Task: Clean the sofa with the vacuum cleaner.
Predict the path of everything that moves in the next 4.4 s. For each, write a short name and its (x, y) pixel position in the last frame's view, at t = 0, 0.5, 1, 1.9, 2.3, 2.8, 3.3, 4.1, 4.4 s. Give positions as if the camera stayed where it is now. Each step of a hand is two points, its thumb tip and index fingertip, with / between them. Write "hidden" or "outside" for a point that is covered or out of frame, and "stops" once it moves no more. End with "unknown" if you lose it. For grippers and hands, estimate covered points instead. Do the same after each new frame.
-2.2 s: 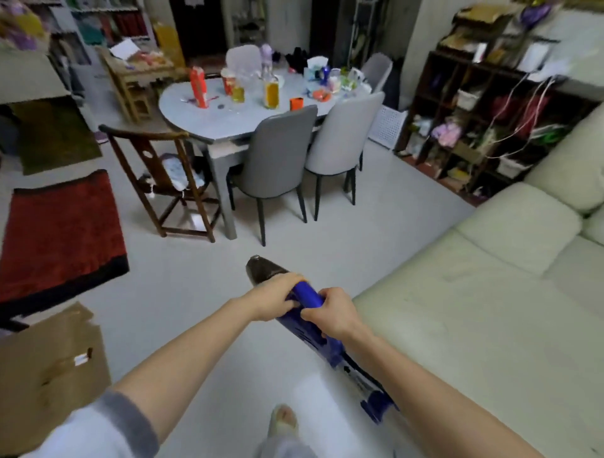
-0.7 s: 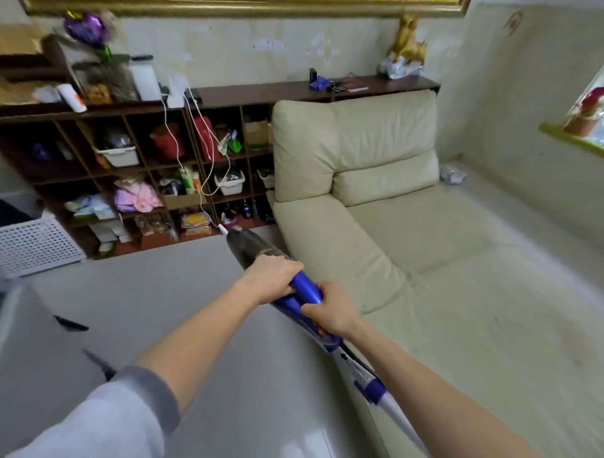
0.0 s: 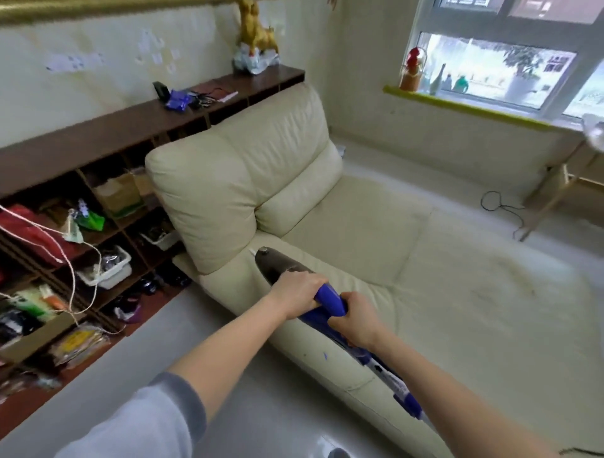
blue stick vacuum cleaner: (323, 310) (342, 245) (346, 220) (334, 209) (334, 208) (333, 205) (352, 213) (416, 240) (425, 245)
left hand: (322, 292)/(328, 283) (342, 237)/(346, 233) (346, 217)/(348, 214) (330, 209)/(332, 208) (332, 207)/(334, 205) (331, 203)/(331, 204) (349, 211)/(350, 211) (413, 235)/(410, 234) (424, 238)/(420, 238)
right hand: (335, 319)/(331, 314) (354, 249)/(352, 246) (358, 220)/(354, 218) (344, 208)/(341, 208) (343, 206)/(342, 206) (342, 203)/(341, 200) (362, 211)/(361, 209) (430, 238)/(428, 237) (440, 243)/(437, 242)

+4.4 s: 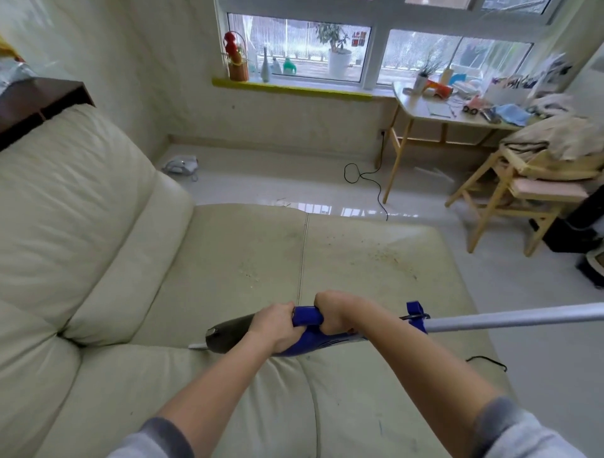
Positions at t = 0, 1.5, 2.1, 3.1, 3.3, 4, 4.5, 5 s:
blue stick vacuum cleaner: (307, 329) (395, 319) (355, 310) (307, 341) (313, 334) (297, 334) (285, 318) (287, 326)
left hand: (302, 318)/(298, 316) (387, 308)/(379, 307) (350, 303)/(343, 303) (306, 342)/(305, 332) (307, 331)/(308, 326) (290, 330)/(292, 327) (279, 309)/(280, 313) (278, 323)/(281, 324)
right hand: (322, 324)/(319, 320) (412, 310)/(410, 308) (368, 301)/(367, 298) (321, 347)/(319, 336) (328, 329)/(323, 326) (313, 329)/(308, 330) (297, 310)/(295, 310) (302, 320)/(299, 321)

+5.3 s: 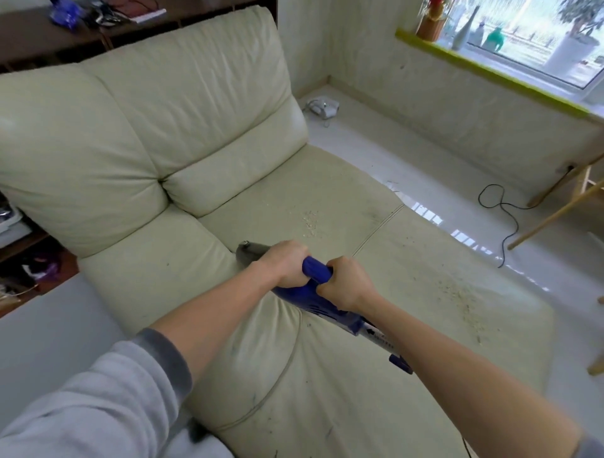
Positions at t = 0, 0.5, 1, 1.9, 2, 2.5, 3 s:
blue stick vacuum cleaner: (310, 281) (278, 259) (278, 256) (259, 240) (258, 235) (233, 220) (251, 226)
left hand: (300, 271)/(300, 275) (274, 254)/(274, 257) (273, 245)/(273, 250) (254, 233)/(256, 237) (253, 228)/(257, 232) (233, 216)/(238, 211) (236, 212)/(237, 203)
right hand: (325, 287)/(324, 287) (291, 262)/(291, 259) (295, 256)/(292, 255) (271, 240)/(271, 239) (269, 233)/(270, 232) (241, 219)/(242, 215) (270, 252)/(270, 243)

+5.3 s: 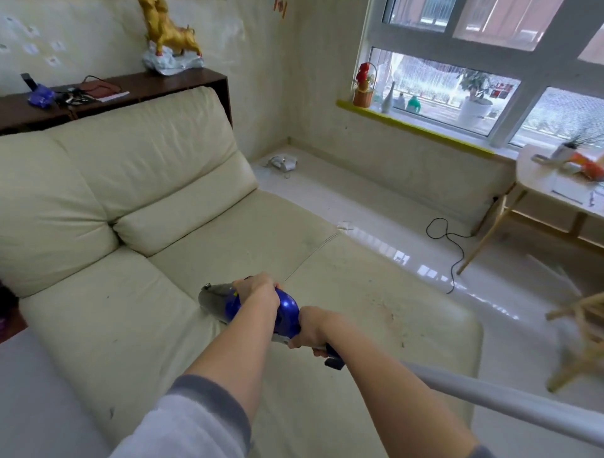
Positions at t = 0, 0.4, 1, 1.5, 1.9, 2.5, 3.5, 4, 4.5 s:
blue stick vacuum cleaner: (282, 315) (291, 308) (226, 301) (199, 278) (172, 258) (197, 257) (253, 294) (293, 303) (281, 293)
right hand: (292, 343)/(299, 336) (295, 332)/(306, 329) (229, 325)/(238, 323) (202, 295)/(212, 296) (175, 275)/(183, 276) (194, 275)/(204, 277) (267, 318)/(271, 313) (310, 332)/(318, 326) (292, 316)/(300, 311)

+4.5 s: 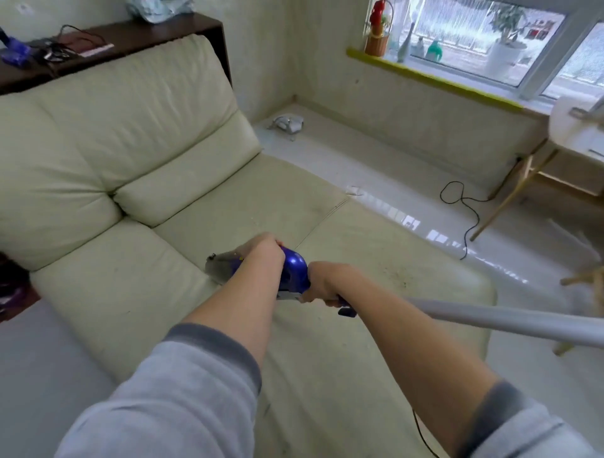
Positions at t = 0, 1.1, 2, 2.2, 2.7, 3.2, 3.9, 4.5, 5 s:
blue stick vacuum cleaner: (289, 272) (256, 283) (188, 241) (175, 238) (177, 232) (184, 256) (242, 299) (321, 353) (250, 332)
left hand: (273, 257)/(276, 250) (238, 259)/(228, 256) (176, 223)/(181, 225) (163, 219)/(162, 226) (167, 205)/(165, 209) (177, 227)/(173, 231) (232, 266)/(232, 271) (304, 311)/(320, 324) (238, 286)/(250, 302)
right hand: (301, 298)/(309, 292) (259, 304)/(271, 304) (191, 258)/(200, 256) (180, 253)/(187, 252) (188, 249)/(195, 248) (197, 278)/(203, 278) (258, 329)/(266, 330) (338, 393)/(353, 392) (259, 372)/(278, 383)

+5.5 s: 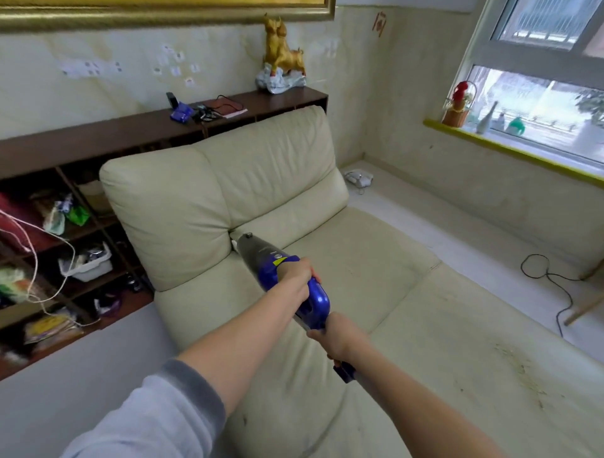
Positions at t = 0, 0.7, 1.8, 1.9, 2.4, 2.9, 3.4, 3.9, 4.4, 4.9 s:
blue stick vacuum cleaner: (311, 299) (280, 265) (272, 259) (275, 262) (276, 273) (279, 257) (267, 267) (281, 253) (300, 269) (271, 253)
left hand: (306, 269)/(313, 276) (275, 239)/(279, 242) (264, 224)/(266, 235) (267, 229)/(269, 238) (268, 243)/(267, 248) (269, 231)/(269, 236) (253, 247)/(256, 250) (270, 232)/(271, 233) (287, 249)/(291, 247) (264, 236)/(262, 236)
right hand: (310, 331)/(324, 339) (277, 287)/(289, 292) (272, 282)/(282, 284) (275, 285)/(284, 287) (283, 297)/(290, 298) (290, 275)/(296, 274) (295, 289)/(290, 284) (295, 270)/(296, 273) (317, 286)/(317, 285) (286, 273)/(287, 270)

